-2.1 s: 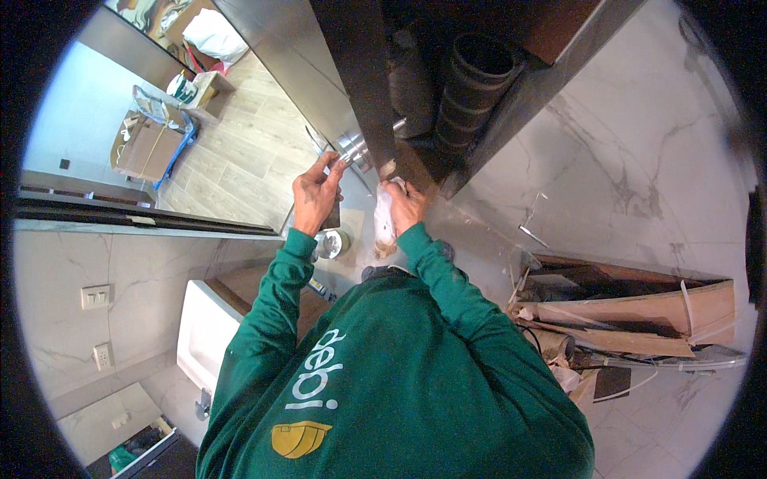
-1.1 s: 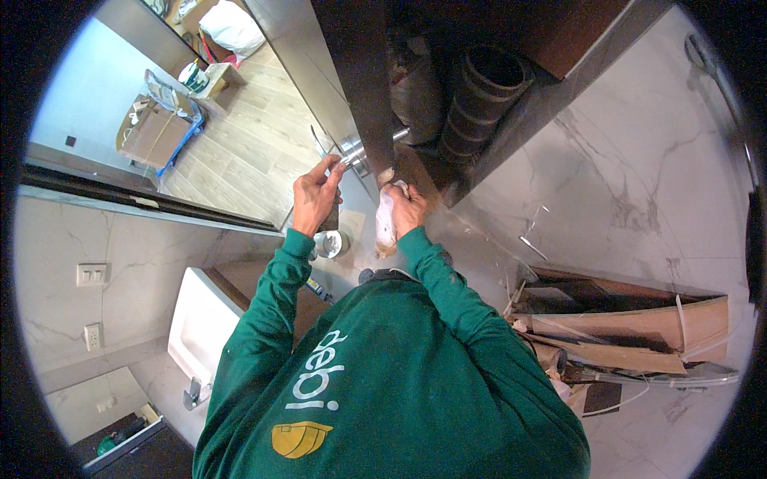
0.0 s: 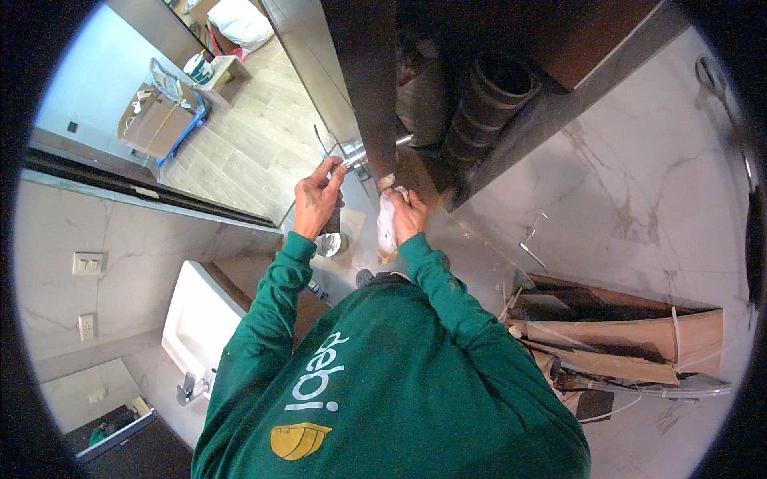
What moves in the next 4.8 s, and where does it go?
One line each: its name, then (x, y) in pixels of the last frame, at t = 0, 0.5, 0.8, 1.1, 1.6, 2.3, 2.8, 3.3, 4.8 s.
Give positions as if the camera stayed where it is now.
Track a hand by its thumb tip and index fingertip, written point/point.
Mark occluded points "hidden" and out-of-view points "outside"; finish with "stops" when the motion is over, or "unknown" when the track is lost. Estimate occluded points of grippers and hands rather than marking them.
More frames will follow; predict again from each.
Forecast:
white stained rag: (387, 225) (387, 225) (388, 224) (402, 231) (390, 243) (446, 202) (417, 179) stops
dark flat metal scraper: (332, 219) (333, 219) (332, 219) (329, 222) (356, 241) (381, 232) (370, 207) (370, 208) (372, 230)
left hand: (344, 168)/(341, 164) (344, 167)/(344, 164) (344, 169)/(343, 164) (338, 173)/(331, 162) (328, 203)/(336, 207) (374, 215)/(369, 214) (376, 194)/(372, 194) (375, 193)/(369, 193) (368, 218)/(367, 206)
right hand: (389, 190)/(390, 192) (389, 191)/(391, 197) (390, 189)/(390, 192) (399, 199)/(402, 201) (382, 254)/(385, 240) (433, 199)/(429, 185) (408, 177)/(399, 133) stops

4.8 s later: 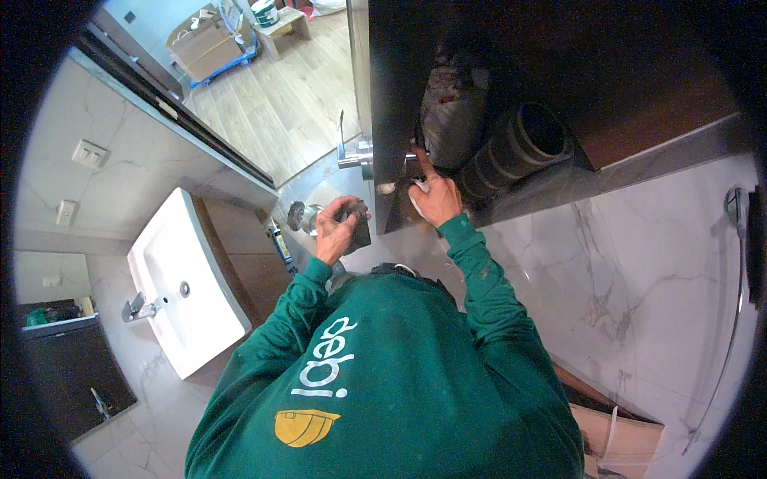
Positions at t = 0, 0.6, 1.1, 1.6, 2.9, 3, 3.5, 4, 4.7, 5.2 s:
dark flat metal scraper: (357, 228) (360, 218) (364, 221) (377, 219) stops
left hand: (357, 214)/(361, 204) (377, 196)/(363, 200) stops

